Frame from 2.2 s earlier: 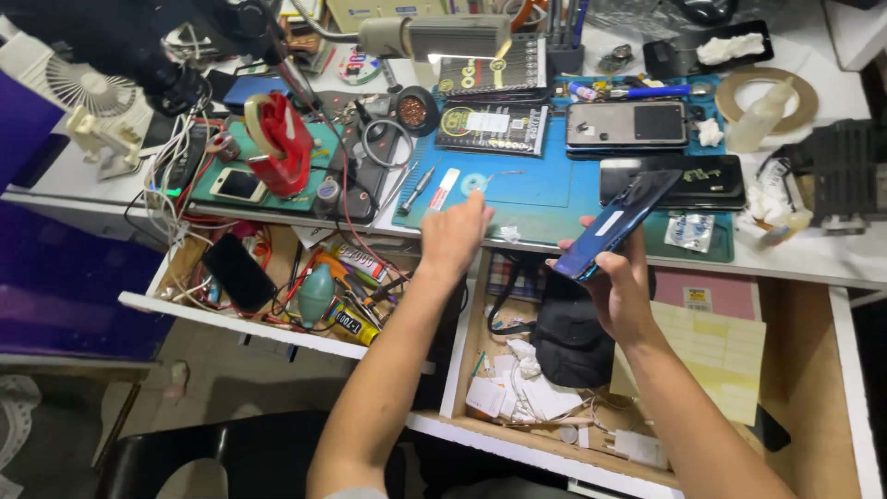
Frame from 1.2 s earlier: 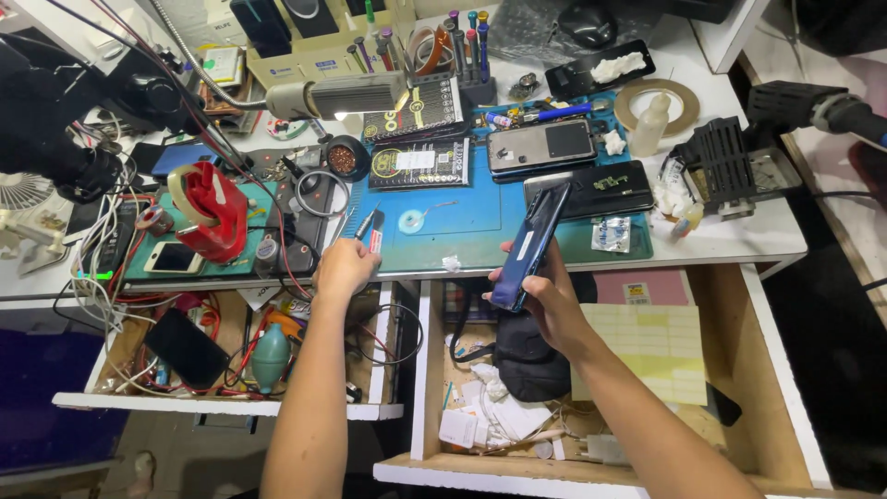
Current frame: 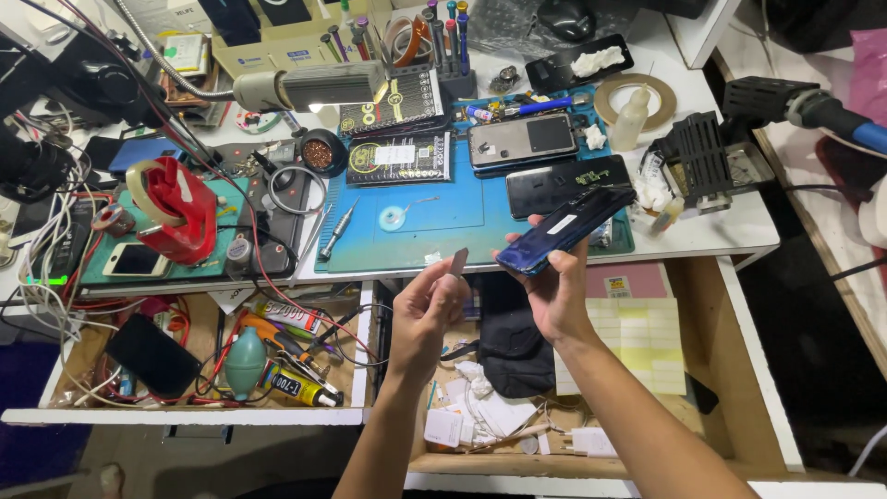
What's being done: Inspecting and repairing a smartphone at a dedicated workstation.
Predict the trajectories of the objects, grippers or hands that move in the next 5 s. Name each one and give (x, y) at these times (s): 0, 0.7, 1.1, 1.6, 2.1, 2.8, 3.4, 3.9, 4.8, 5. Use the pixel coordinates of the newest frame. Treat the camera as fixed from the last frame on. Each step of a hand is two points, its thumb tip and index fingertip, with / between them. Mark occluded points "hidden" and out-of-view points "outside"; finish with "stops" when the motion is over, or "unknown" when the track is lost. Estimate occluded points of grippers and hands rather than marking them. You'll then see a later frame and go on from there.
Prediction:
blue Vivo smartphone: (565, 229) (569, 228) (568, 227) (568, 233) (545, 236) (548, 239) (557, 238) stops
flat metal pry tool with red and white label: (456, 269) (515, 292) (509, 288) (508, 291) (516, 309) (534, 313) stops
left hand: (450, 281)/(460, 259) (504, 308)/(509, 280) (501, 300)/(504, 279) (507, 303)/(501, 289) (520, 316)/(527, 331) (535, 313)/(547, 339) (536, 310)/(543, 339) stops
right hand: (548, 252)/(566, 212) (542, 256)/(570, 212) (538, 263)/(572, 209) (545, 269)/(565, 212) (554, 285)/(538, 208) (584, 231)/(522, 213) (592, 238)/(532, 215) (597, 241)/(540, 214) (590, 235)/(519, 219) (594, 239)/(523, 223)

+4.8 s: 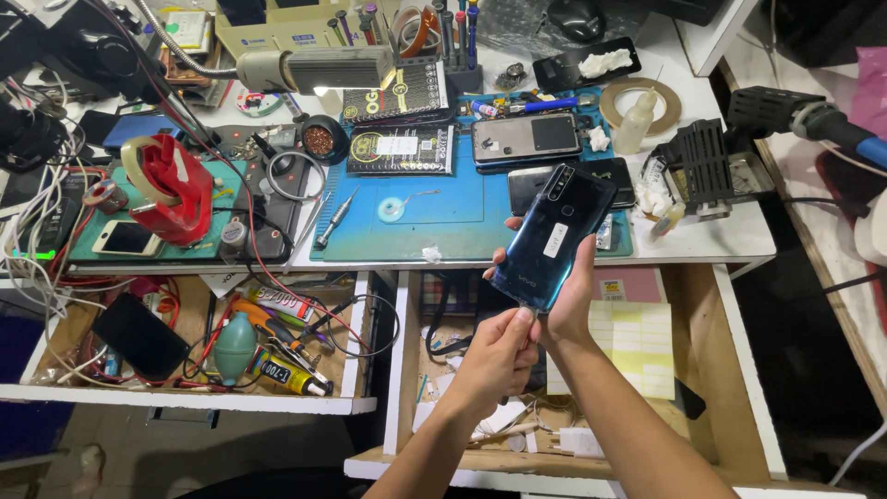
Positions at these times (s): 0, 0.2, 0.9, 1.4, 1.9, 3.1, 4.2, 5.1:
blue Vivo smartphone: (554, 237) (558, 238) (543, 238) (526, 234) (528, 235) (546, 235) stops
flat metal pry tool with red and white label: (528, 309) (528, 309) (526, 311) (502, 306) (502, 304) (510, 298) stops
left hand: (530, 309)/(533, 339) (530, 308)/(536, 338) (525, 313)/(527, 342) (502, 307)/(498, 335) (501, 307)/(495, 336) (511, 298)/(522, 327) stops
right hand: (593, 235)/(522, 216) (596, 239)/(526, 220) (586, 234)/(518, 211) (538, 274)/(502, 220) (537, 280)/(505, 218) (550, 280)/(525, 215) (551, 282)/(524, 216) (553, 284)/(518, 222)

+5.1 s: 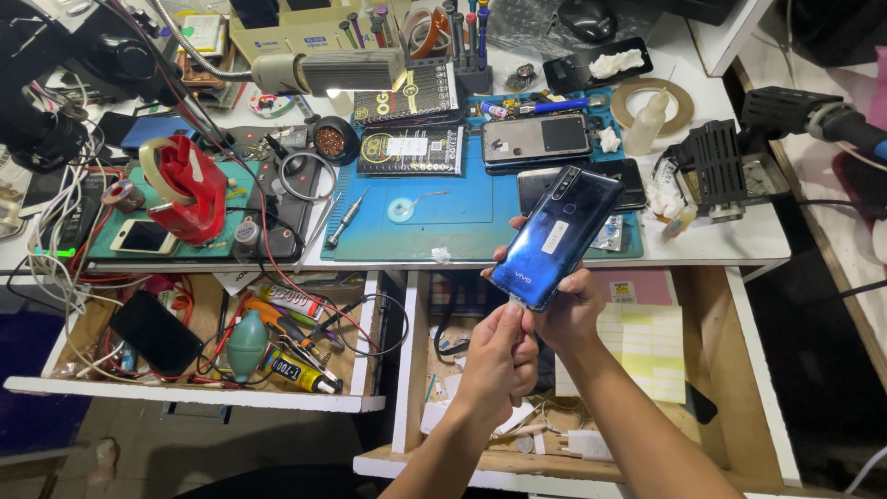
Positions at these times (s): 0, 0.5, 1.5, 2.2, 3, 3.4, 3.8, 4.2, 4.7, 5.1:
blue Vivo smartphone: (556, 237) (556, 237) (553, 235) (566, 229) (517, 243) (522, 235) stops
flat metal pry tool with red and white label: (516, 301) (512, 300) (504, 300) (498, 309) (385, 245) stops
left hand: (517, 302)/(526, 330) (513, 301)/(529, 328) (503, 303)/(511, 324) (495, 311)/(498, 333) (486, 253)/(478, 210) (516, 263)/(522, 235) (509, 261)/(517, 235) (506, 261)/(516, 232) (512, 258)/(518, 232) (520, 250)/(519, 224)
right hand: (562, 285)/(527, 223) (562, 285)/(527, 224) (552, 294)/(540, 215) (570, 279)/(549, 208) (508, 281)/(539, 218) (512, 277)/(545, 206) (509, 279)/(536, 209) (507, 270)/(537, 211) (504, 269)/(536, 209) (508, 276)/(532, 213)

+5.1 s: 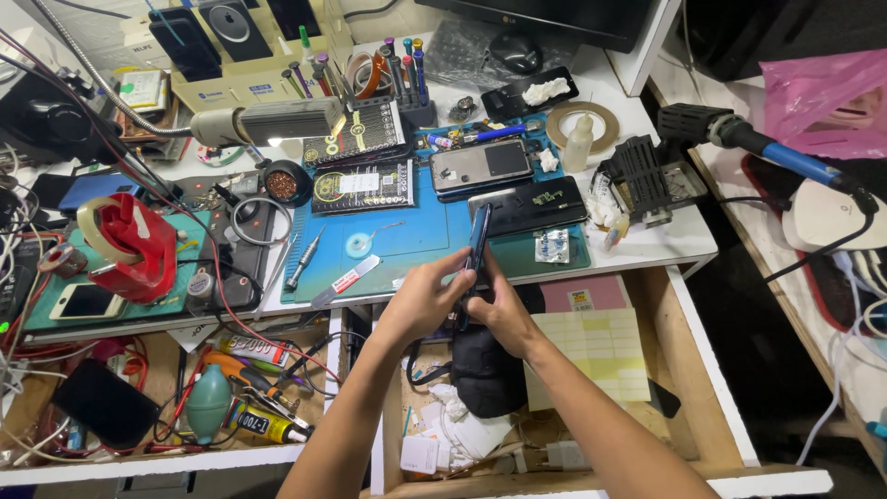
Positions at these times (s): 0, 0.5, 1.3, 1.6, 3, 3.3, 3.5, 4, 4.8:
blue Vivo smartphone: (475, 255) (476, 253) (479, 252) (478, 252) (433, 268) stops
yellow sheet of sticker labels: (592, 356) (592, 356) (592, 356) (592, 356) (592, 356) (577, 359) (553, 364) (577, 391) (612, 360)
small white sticker label: hidden hidden hidden hidden hidden hidden hidden (543, 311) (584, 348)
left hand: (475, 273)/(472, 247) (466, 279)/(473, 250) (471, 275)/(473, 250) (470, 280)/(474, 249) (527, 301)/(504, 302) (520, 325)/(521, 322) (514, 322)/(520, 324) (534, 329)/(537, 317) (556, 340)/(580, 345)
right hand: (467, 299)/(484, 236) (458, 292)/(481, 234) (463, 293)/(484, 234) (465, 293)/(483, 233) (572, 301)/(556, 302) (552, 329)/(544, 306) (546, 342)/(540, 333) (546, 333)/(539, 329) (575, 277)/(575, 310)

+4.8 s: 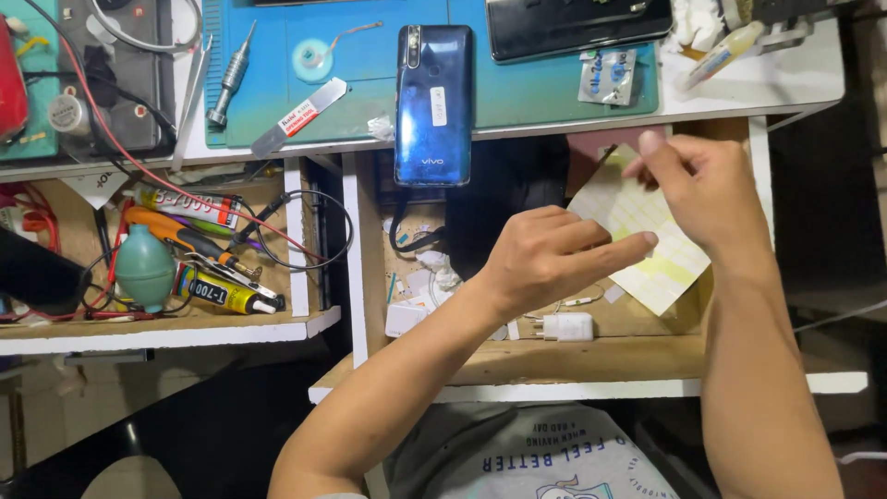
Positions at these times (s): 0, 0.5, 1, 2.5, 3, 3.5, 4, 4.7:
small white sticker label: (650, 244) (620, 228) (596, 195) (549, 33) stops
pale pink pen: hidden hidden hidden (464, 340) (466, 338) (471, 330) (493, 304) (498, 222)
left hand: (606, 226)/(648, 240) (585, 209)/(615, 213) (587, 190)/(584, 199) (568, 32)/(559, 18) (604, 98)/(574, 21) (585, 74)/(577, 12) (469, 325)/(472, 313) (503, 222)/(505, 210)
right hand: (644, 134)/(628, 180) (614, 200)/(603, 215) (596, 185)/(591, 153) (503, 338)/(490, 332) (501, 342)/(491, 336) (512, 327)/(504, 323) (519, 305)/(520, 307) (500, 305)/(509, 294)

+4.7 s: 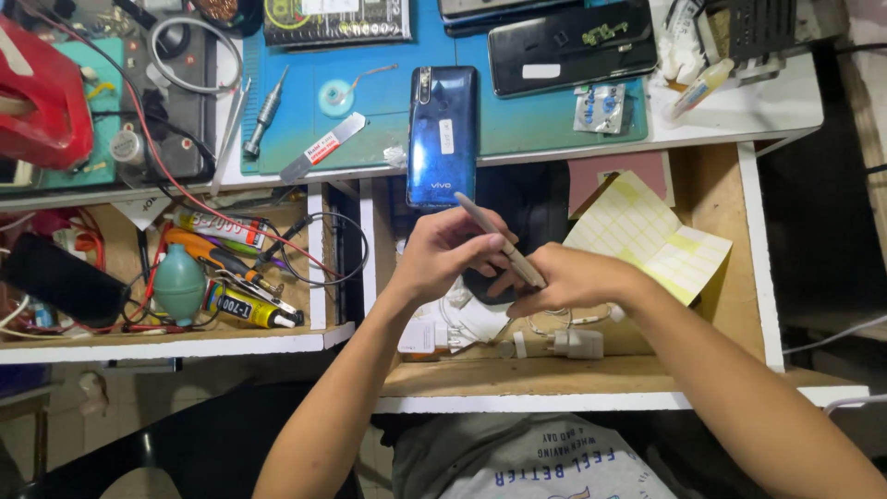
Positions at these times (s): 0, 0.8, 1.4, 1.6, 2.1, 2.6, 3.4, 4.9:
pale pink pen: (500, 240) (492, 250) (638, 200) (624, 189) (580, 102) (607, 91) stops
left hand: (504, 239)/(506, 229) (494, 234)/(493, 231) (536, 158)/(536, 119) (536, 145)/(518, 82) (535, 139)/(515, 82) stops
right hand: (503, 316)/(512, 307) (510, 296)/(495, 231) (600, 166)/(609, 124) (582, 150)/(585, 122) (539, 78)/(540, 59) (545, 73)/(540, 74) stops

